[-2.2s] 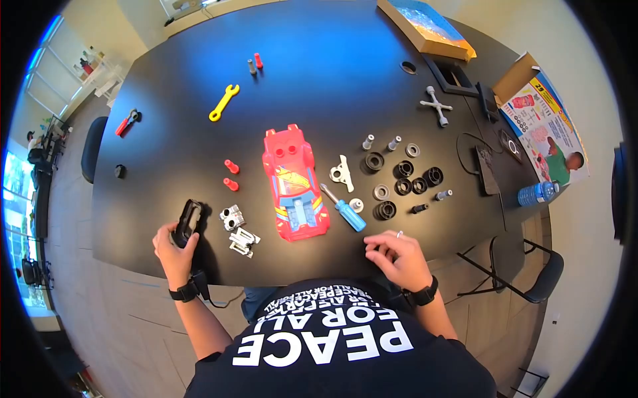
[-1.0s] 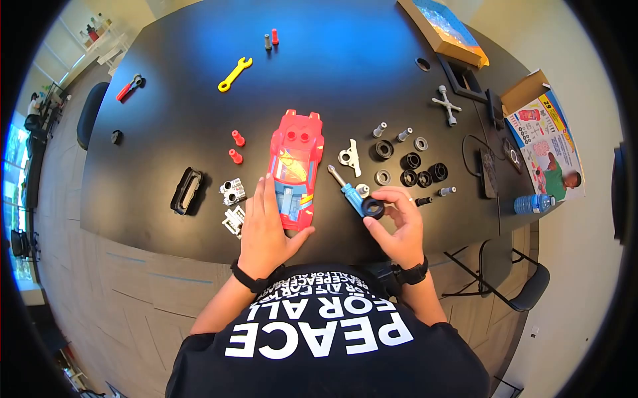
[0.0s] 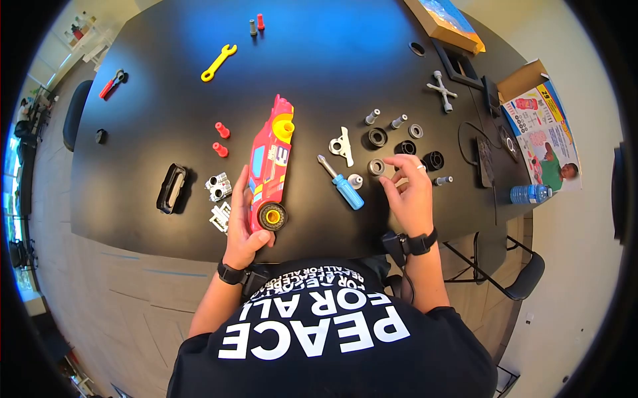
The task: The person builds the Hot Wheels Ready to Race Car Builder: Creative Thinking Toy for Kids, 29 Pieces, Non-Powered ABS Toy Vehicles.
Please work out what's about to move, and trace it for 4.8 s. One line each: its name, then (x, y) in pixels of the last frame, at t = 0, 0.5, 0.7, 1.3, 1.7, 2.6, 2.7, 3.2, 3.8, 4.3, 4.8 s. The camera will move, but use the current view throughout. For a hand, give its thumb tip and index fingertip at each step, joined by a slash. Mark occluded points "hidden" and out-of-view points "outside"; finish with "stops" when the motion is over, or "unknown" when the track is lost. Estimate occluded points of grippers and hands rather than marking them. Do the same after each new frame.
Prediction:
red toy car body: (270, 166) (274, 164) (273, 161) (279, 169) stops
gray wheel rim: (376, 167) (379, 168) (383, 166) (295, 221) (294, 218) (271, 227) (271, 228) (272, 232) (274, 224) stops
left hand: (269, 228)/(246, 165) (276, 228)/(247, 165) (271, 221)/(246, 166) (283, 232)/(251, 163) (276, 230)/(252, 164) (256, 231)/(253, 166) (259, 232)/(257, 168) unknown
right hand: (385, 176)/(386, 159) (376, 174)/(376, 158) (390, 166)/(384, 155) (302, 213)/(294, 202) (298, 209)/(290, 203) (274, 220)/(263, 218) (275, 221)/(264, 218) (280, 238)/(264, 224) (285, 241)/(276, 215) (385, 188)/(386, 177) (417, 179)/(426, 161)

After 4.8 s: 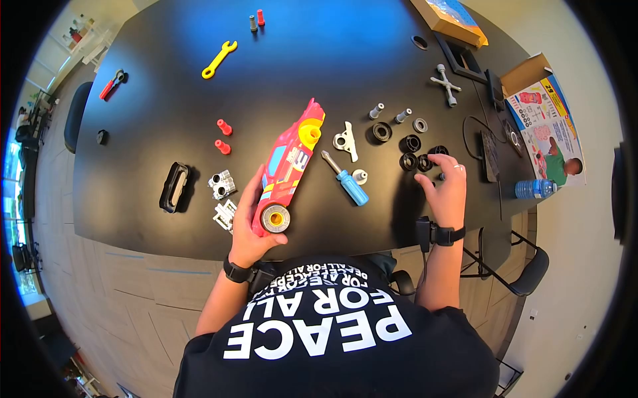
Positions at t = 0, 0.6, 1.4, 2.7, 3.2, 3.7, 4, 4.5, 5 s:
gray toy bolt: (376, 110) (376, 110) (376, 110) hidden hidden (330, 94) (274, 203) (274, 214) (292, 219)
left hand: (288, 241)/(260, 165) (284, 236)/(260, 167) (286, 239)/(260, 165) (287, 239)/(257, 163) (285, 237)/(257, 163) (287, 237)/(257, 163) (287, 239)/(259, 163) (288, 238)/(253, 163) (299, 231)/(249, 162)
right hand: (422, 173)/(431, 155) (398, 183)/(403, 169) (379, 176)/(384, 156) (337, 130)/(337, 98) (321, 101)/(302, 87) (331, 107)/(327, 83) (286, 212)/(282, 196) (328, 207)/(337, 195) (365, 197)/(367, 185)

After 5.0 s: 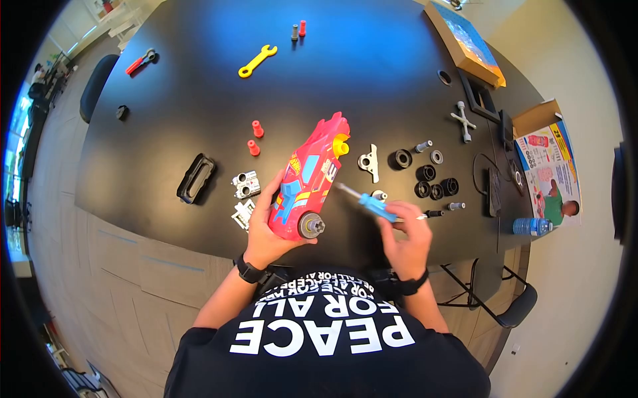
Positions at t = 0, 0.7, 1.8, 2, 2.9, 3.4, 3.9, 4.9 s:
blue toy screwdriver: (369, 203) (384, 237) (376, 242) (376, 242) (371, 246) (456, 214) (401, 157) (447, 187)
black toy tire: (310, 225) (321, 230) (328, 233) (328, 233) (329, 233) (311, 220) (301, 222) (299, 224)
black toy tire: (401, 159) (401, 159) (401, 159) (401, 159) (401, 159) (401, 159) (384, 157) (349, 154)
gray wheel rim: (312, 226) (323, 231) (330, 233) (330, 233) (331, 233) (313, 221) (302, 223) (300, 224)
gray toy bolt: (317, 227) (329, 233) (333, 233) (333, 233) (333, 233) (316, 221) (303, 224) (301, 225)
right hand: (384, 216)/(389, 205) (407, 242)/(407, 237) (373, 249)/(386, 218) (374, 249)/(388, 212) (370, 248)/(378, 217) (444, 200)/(452, 202) (397, 164)/(402, 144) (434, 179)/(439, 169)

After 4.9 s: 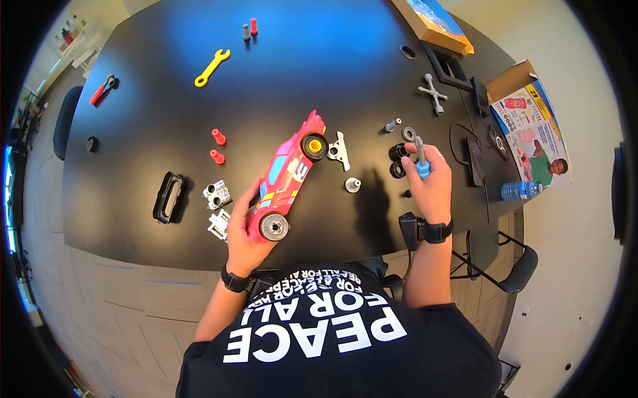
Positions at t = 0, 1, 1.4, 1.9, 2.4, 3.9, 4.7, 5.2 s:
blue toy screwdriver: (423, 164) (409, 155) (361, 130) (314, 207) (328, 195) (377, 156) (357, 163) (351, 161)
black toy tire: (273, 227) (274, 226) (274, 226) (268, 220) (259, 217) (270, 222) (274, 229) (273, 231)
black toy tire: (314, 146) (314, 146) (315, 148) (307, 139) (299, 136) (314, 145) (319, 151) (319, 151)
gray wheel rim: (274, 227) (275, 226) (275, 226) (269, 220) (260, 217) (271, 222) (275, 230) (274, 231)
black wheel rim: (398, 169) (390, 162) (316, 188) (292, 209) (302, 199) (336, 145) (327, 151) (323, 151)
gray toy bolt: (275, 228) (276, 226) (276, 226) (269, 220) (260, 216) (272, 222) (276, 230) (275, 232)
left hand: (290, 223)/(259, 176) (289, 224)/(258, 175) (287, 224)/(258, 176) (279, 217)/(256, 178) stops
right hand: (408, 157)/(411, 147) (398, 159)/(395, 151) (352, 134)/(346, 130) (305, 221)/(300, 194) (301, 213)/(298, 189) (344, 152)/(336, 124) (335, 162)/(328, 133) (331, 161)/(326, 135)

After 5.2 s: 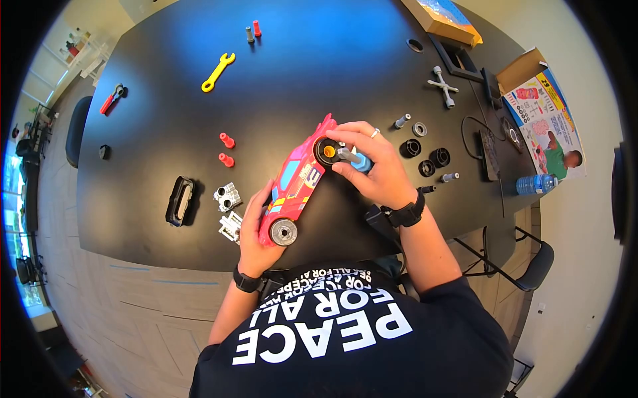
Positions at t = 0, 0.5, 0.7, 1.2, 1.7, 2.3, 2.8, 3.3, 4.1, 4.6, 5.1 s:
red toy car body: (297, 181) (298, 184) (299, 200) (291, 211) (290, 207) (297, 212) (294, 217) (304, 221) stops
blue toy screwdriver: (357, 160) (358, 161) (362, 182) (413, 178) (420, 219) (392, 196) (387, 197) (384, 216) (379, 223) stops
black toy tire: (282, 232) (285, 234) (271, 247) (264, 261) (262, 260) (272, 264) (285, 272) hidden hidden hidden hidden
black toy tire: (325, 151) (329, 156) (329, 177) (319, 186) (318, 185) (326, 189) (332, 195) (336, 199) (342, 205) stops
gray wheel rim: (283, 232) (286, 235) (271, 248) (265, 262) (263, 261) (273, 265) (286, 272) hidden hidden hidden hidden
black wheel rim: (328, 151) (332, 156) (333, 178) (321, 186) (320, 185) (328, 189) (334, 194) hidden hidden hidden hidden
gray toy bolt: (284, 233) (287, 236) (272, 249) (265, 263) (263, 262) (273, 266) (287, 273) hidden hidden hidden hidden
black toy bolt: (427, 189) (427, 189) (427, 189) (427, 189) (428, 189) (349, 196) (337, 197) (341, 211) stops
left hand: (289, 221)/(272, 178) (289, 220)/(272, 179) (288, 241)/(273, 197) (277, 250)/(261, 210) (274, 247)/(261, 211) (283, 249)/(267, 207) (288, 249)/(262, 210) (292, 255)/(283, 226) stops
right hand: (337, 161)/(330, 134) (337, 163)/(330, 140) (340, 185)/(330, 163) (391, 173)/(394, 159) (410, 218)/(422, 191) (363, 192)/(346, 178) (387, 209)/(377, 176) (389, 213)/(393, 204) (378, 223)/(389, 193) (381, 221)/(388, 191) (377, 221)/(386, 188)

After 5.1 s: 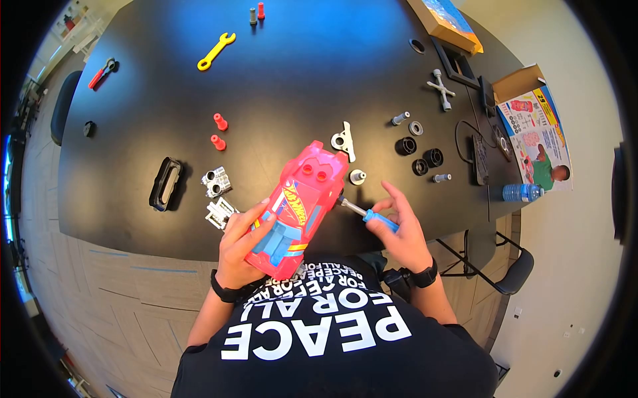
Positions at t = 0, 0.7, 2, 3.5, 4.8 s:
red toy car body: (297, 210) (289, 209) (266, 201) (284, 230) (281, 235)
blue toy screwdriver: (371, 216) (385, 217) (398, 232) (408, 176) (421, 147)
black toy tire: (406, 145) (406, 145) (406, 145) (320, 180) (317, 191)
left hand: (282, 245)/(275, 213) (276, 240)/(260, 204) (256, 230)/(258, 189) (252, 253)/(273, 210) (243, 252)/(275, 218)
right hand: (371, 216)/(382, 183) (367, 220)/(373, 207) (360, 238)/(363, 217) (382, 169)/(392, 143) (413, 143)/(418, 130)

